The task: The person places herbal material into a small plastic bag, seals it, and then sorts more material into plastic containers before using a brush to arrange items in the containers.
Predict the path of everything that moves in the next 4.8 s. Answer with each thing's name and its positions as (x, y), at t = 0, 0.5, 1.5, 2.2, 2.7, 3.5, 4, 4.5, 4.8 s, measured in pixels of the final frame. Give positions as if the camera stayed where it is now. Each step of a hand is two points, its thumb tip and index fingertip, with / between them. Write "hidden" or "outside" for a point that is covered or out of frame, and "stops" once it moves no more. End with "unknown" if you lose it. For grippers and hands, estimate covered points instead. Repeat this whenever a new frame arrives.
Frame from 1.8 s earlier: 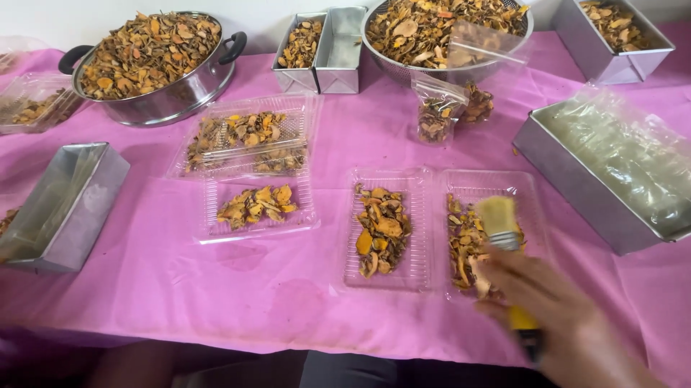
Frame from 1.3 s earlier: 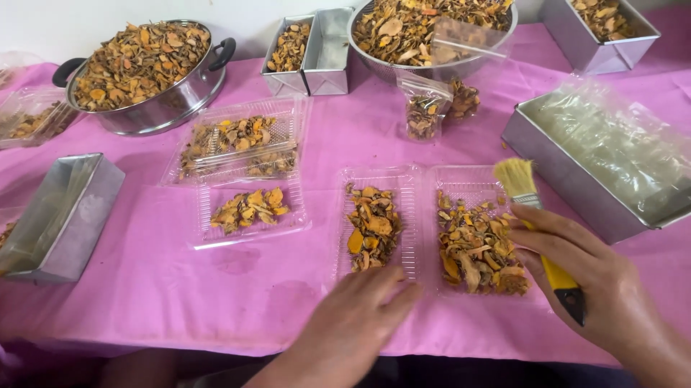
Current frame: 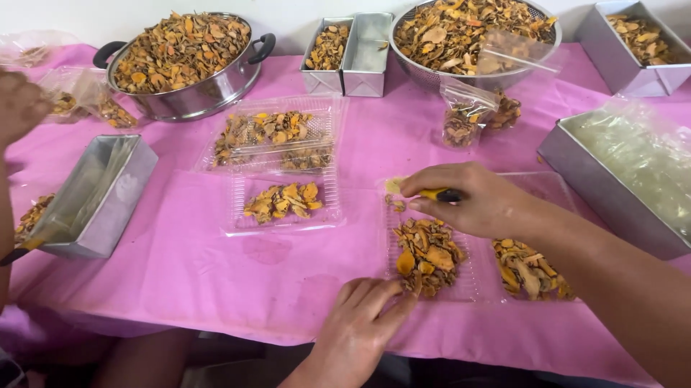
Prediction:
yellow-handled paintbrush: (430, 194) (452, 210) (469, 212) (498, 220) (480, 210) (583, 225) (592, 217) (572, 252) (575, 247)
open clear clamshell container of dried slices: (479, 237) (487, 237) (495, 241) (494, 239) (498, 242) (494, 249) stops
small dried turmeric slice: hidden hidden hidden hidden hidden hidden (460, 258) (453, 243) (450, 225)
left hand: (400, 313)/(417, 295) (410, 314)/(421, 307) (417, 317)/(429, 311) (413, 313)/(430, 304) (427, 320)/(427, 307) (439, 268)/(458, 260) (443, 263)/(442, 265) (433, 244)/(441, 245) (432, 232)/(436, 232)
right hand: (414, 207)/(402, 192) (436, 227)/(425, 212) (456, 225)/(442, 222) (471, 232)/(457, 221) (462, 225)/(445, 214) (558, 230)/(527, 209) (563, 223)/(539, 205) (549, 253)/(532, 252) (555, 247)/(539, 236)

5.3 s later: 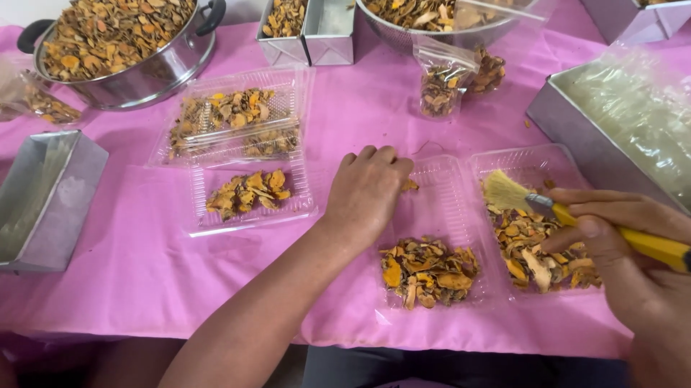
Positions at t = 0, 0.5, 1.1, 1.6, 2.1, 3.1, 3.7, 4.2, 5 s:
yellow-handled paintbrush: (583, 220) (599, 254) (624, 291) (620, 238) (632, 254) (613, 271) (590, 275) (639, 248) (622, 260)
small dried turmeric slice: (409, 185) (410, 202) (410, 202) (410, 202) (410, 202) (410, 202) hidden hidden hidden
broad pale orange dried slice: hidden hidden (465, 255) (468, 261) (401, 184) (386, 214) hidden hidden hidden
bright orange dried slice: hidden hidden hidden hidden hidden hidden (443, 254) (398, 206) hidden
left hand: (396, 192)/(397, 183) (447, 286)/(444, 290) (463, 256)/(466, 252) (452, 259)/(461, 253) (397, 188)/(396, 186) (369, 288)/(385, 297) (427, 256)/(431, 254) (384, 197)/(389, 193) (386, 220)/(398, 216)
right hand: (589, 217)/(570, 211) (616, 260)/(592, 254) (662, 318)/(629, 292) (645, 247)/(617, 237) (688, 254)/(648, 241) (667, 272)/(627, 258) (605, 279)/(585, 258) outside/(657, 234) (672, 259)/(636, 247)

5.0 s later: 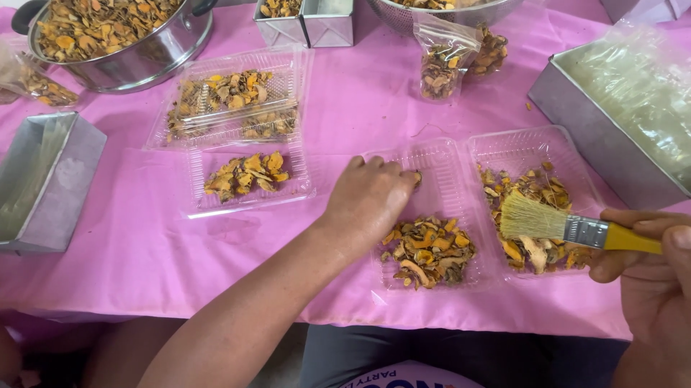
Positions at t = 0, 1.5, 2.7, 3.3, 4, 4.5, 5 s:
yellow-handled paintbrush: (624, 238) (577, 246) (605, 257) (581, 277) (592, 277) (603, 283) (577, 285)
left hand: (387, 201)/(399, 197) (433, 235)/(447, 182) (419, 255)/(428, 267) (449, 250)/(459, 253) (385, 173)/(391, 178) (414, 260)/(427, 272) (441, 253)/(451, 251)
right hand: (674, 236)/(638, 225) (602, 235)/(590, 230) (650, 252)/(620, 248) (609, 275)/(591, 265) (632, 275)/(607, 262) (658, 285)/(618, 270) (610, 289)/(584, 275)

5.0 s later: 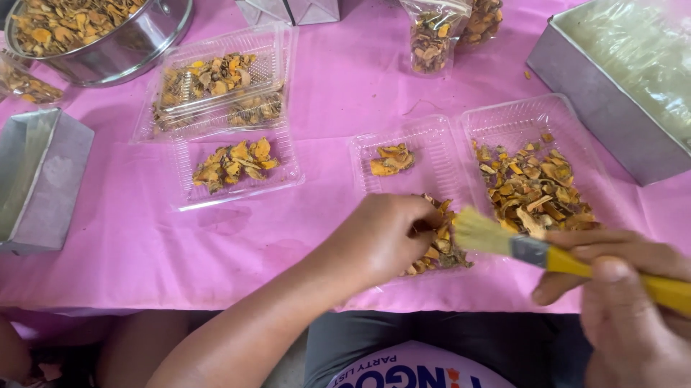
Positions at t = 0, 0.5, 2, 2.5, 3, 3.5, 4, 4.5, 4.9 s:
yellow-handled paintbrush: (570, 264) (507, 265) (554, 250) (512, 277) (550, 243) (569, 248) (555, 250) (559, 249) (574, 257)
narrow dried turmeric slice: (441, 218) (407, 185) hidden hidden hidden hidden hidden hidden hidden
left hand: (430, 236)/(441, 234) (401, 188)/(409, 180) (397, 229)/(417, 234) (422, 226)/(429, 225) (418, 217)/(420, 219) (385, 165)/(392, 158) (370, 205)/(378, 217) (397, 219)/(403, 230) (384, 223)/(402, 237)
right hand: (604, 267)/(577, 254) (513, 257)/(494, 245) (585, 247)/(566, 239) (528, 270)/(509, 259) (566, 249)/(549, 242) (586, 250)/(576, 241) (570, 249)/(562, 246) (576, 251)/(567, 247) (591, 255)/(580, 251)

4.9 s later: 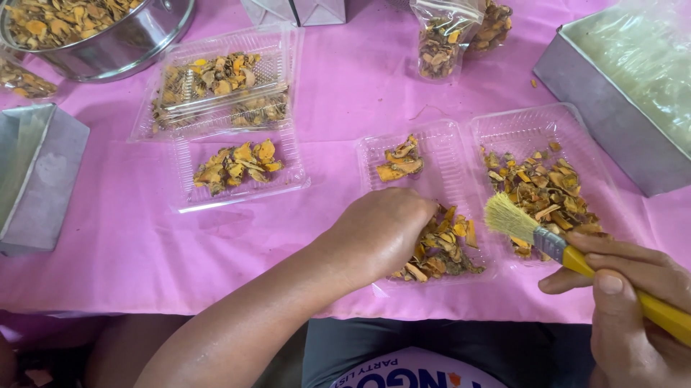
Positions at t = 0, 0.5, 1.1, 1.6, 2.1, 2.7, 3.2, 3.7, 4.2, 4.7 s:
yellow-handled paintbrush: (588, 268) (551, 283) (577, 259) (597, 256) (615, 266) (582, 278) (568, 262) (591, 260) (580, 266) (554, 283)
left hand: (391, 229)/(410, 244) (431, 213)/(430, 223) (426, 212)/(433, 226) (384, 164)/(382, 162) (444, 242)/(448, 255) (413, 219)/(454, 190) (426, 197)/(436, 167) (371, 161)/(391, 160) (371, 226)/(390, 237) (436, 223)/(446, 221)
right hand: (607, 268)/(595, 262) (572, 283)/(553, 269) (598, 252)/(580, 247) (628, 256)/(607, 247) (650, 264)/(623, 262) (607, 282)/(577, 279) (565, 251)/(557, 244) (606, 255)/(591, 250) (597, 265)/(585, 257) (568, 289)/(548, 274)

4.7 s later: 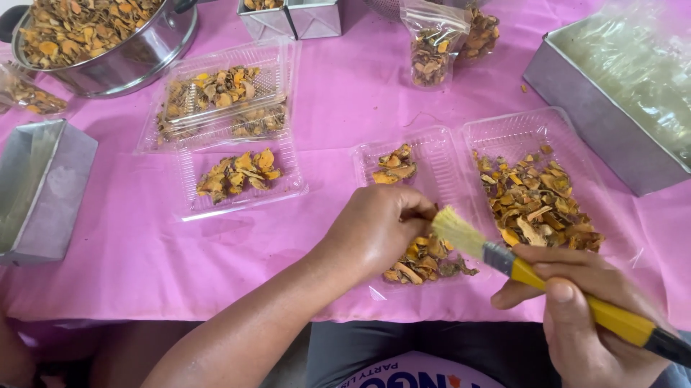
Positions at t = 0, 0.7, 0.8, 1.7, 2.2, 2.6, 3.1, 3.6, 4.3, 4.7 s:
yellow-handled paintbrush: (542, 281) (549, 274) (568, 254) (578, 270) (582, 274) (591, 275) (588, 273) (585, 279) (540, 269) (552, 271)
small yellow dried slice: (435, 216) (443, 214) (446, 215) (409, 154) (396, 156) hidden hidden hidden hidden hidden
left hand: (430, 227)/(441, 225) (437, 221)/(443, 209) (442, 227)/(446, 214) (405, 162)/(411, 157) (371, 167)/(376, 169) (420, 247)/(430, 252) (431, 248)/(444, 250) (417, 232)/(423, 242) (437, 227)/(436, 221) (440, 229)/(435, 221)
right hand: (555, 287)/(537, 273) (558, 265)/(541, 254) (598, 252)/(580, 243) (608, 263)/(582, 258) (614, 266)/(588, 262) (630, 272)/(601, 267) (626, 269)/(600, 266) (621, 273)/(590, 277) (564, 260)/(549, 251) (581, 256)/(560, 259)

